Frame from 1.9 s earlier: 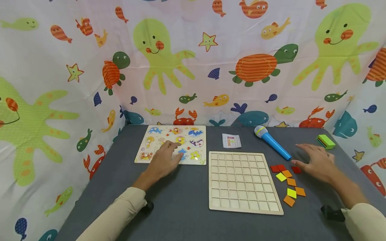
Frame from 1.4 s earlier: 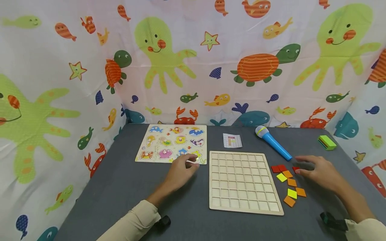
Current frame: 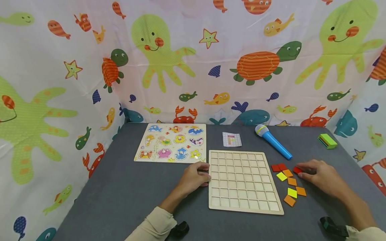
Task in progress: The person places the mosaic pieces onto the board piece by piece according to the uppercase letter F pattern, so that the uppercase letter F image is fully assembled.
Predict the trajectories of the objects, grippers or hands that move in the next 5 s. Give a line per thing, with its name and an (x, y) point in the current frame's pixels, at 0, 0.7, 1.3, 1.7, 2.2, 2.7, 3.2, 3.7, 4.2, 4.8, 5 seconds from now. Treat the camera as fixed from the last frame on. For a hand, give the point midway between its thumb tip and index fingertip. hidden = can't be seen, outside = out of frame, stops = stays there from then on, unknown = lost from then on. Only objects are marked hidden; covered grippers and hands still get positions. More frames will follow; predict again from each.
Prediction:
red square mosaic tile: (297, 170) (279, 164) (262, 164) (252, 163) (243, 163) (235, 162) (231, 161) stops
right hand: (297, 170) (277, 165) (263, 164) (254, 163) (244, 162) (237, 161) (231, 161) (231, 160) (231, 160) (244, 160) (249, 161)

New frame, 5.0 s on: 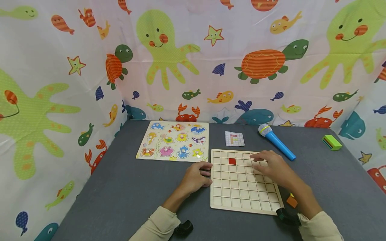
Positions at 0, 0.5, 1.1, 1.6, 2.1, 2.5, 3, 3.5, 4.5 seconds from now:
red square mosaic tile: (285, 167) (285, 167) (285, 167) (285, 167) (285, 167) (285, 168) (285, 168) (279, 166) (254, 162)
right hand: (252, 161) (264, 162) (276, 161) (285, 162) (283, 164) (285, 166) (285, 167) (279, 167) (254, 162)

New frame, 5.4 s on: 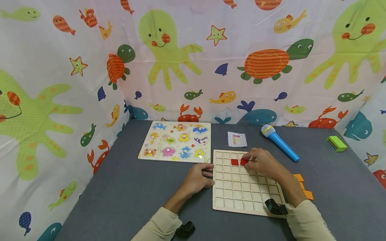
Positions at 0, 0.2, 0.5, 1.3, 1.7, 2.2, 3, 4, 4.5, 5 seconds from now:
right hand: (244, 162) (242, 161) (242, 161) (243, 160) (251, 160) (261, 164) (273, 166) (278, 168) (279, 169) (276, 167)

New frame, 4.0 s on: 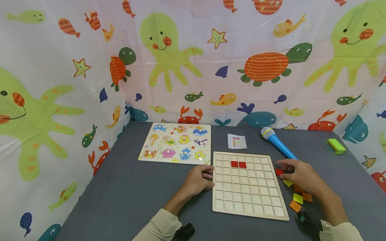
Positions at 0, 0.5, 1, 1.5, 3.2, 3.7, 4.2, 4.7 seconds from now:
red square mosaic tile: (279, 172) (279, 172) (277, 168) (267, 168) (250, 164) stops
right hand: (277, 169) (279, 171) (276, 168) (266, 168) (250, 164) (250, 164) (251, 163) (258, 164)

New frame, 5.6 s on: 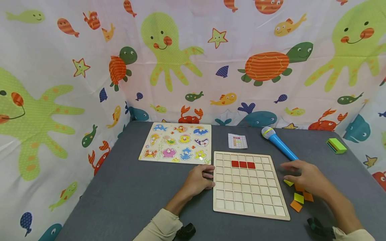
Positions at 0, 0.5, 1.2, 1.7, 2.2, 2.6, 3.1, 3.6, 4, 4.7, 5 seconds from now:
orange square mosaic tile: hidden (298, 179) (298, 179) (299, 179) (299, 178) (293, 176) (279, 173) (266, 172) (256, 169) (243, 168) (240, 169)
right hand: (281, 171) (291, 177) (299, 177) (298, 179) (299, 178) (291, 176) (278, 173) (264, 171) (255, 169) (242, 167) (239, 168)

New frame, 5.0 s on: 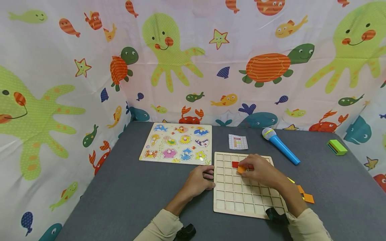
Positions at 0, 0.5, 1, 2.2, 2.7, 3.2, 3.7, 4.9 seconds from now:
right hand: (240, 169) (237, 170) (237, 170) (239, 169) (250, 171) (267, 175) (284, 179) (294, 182)

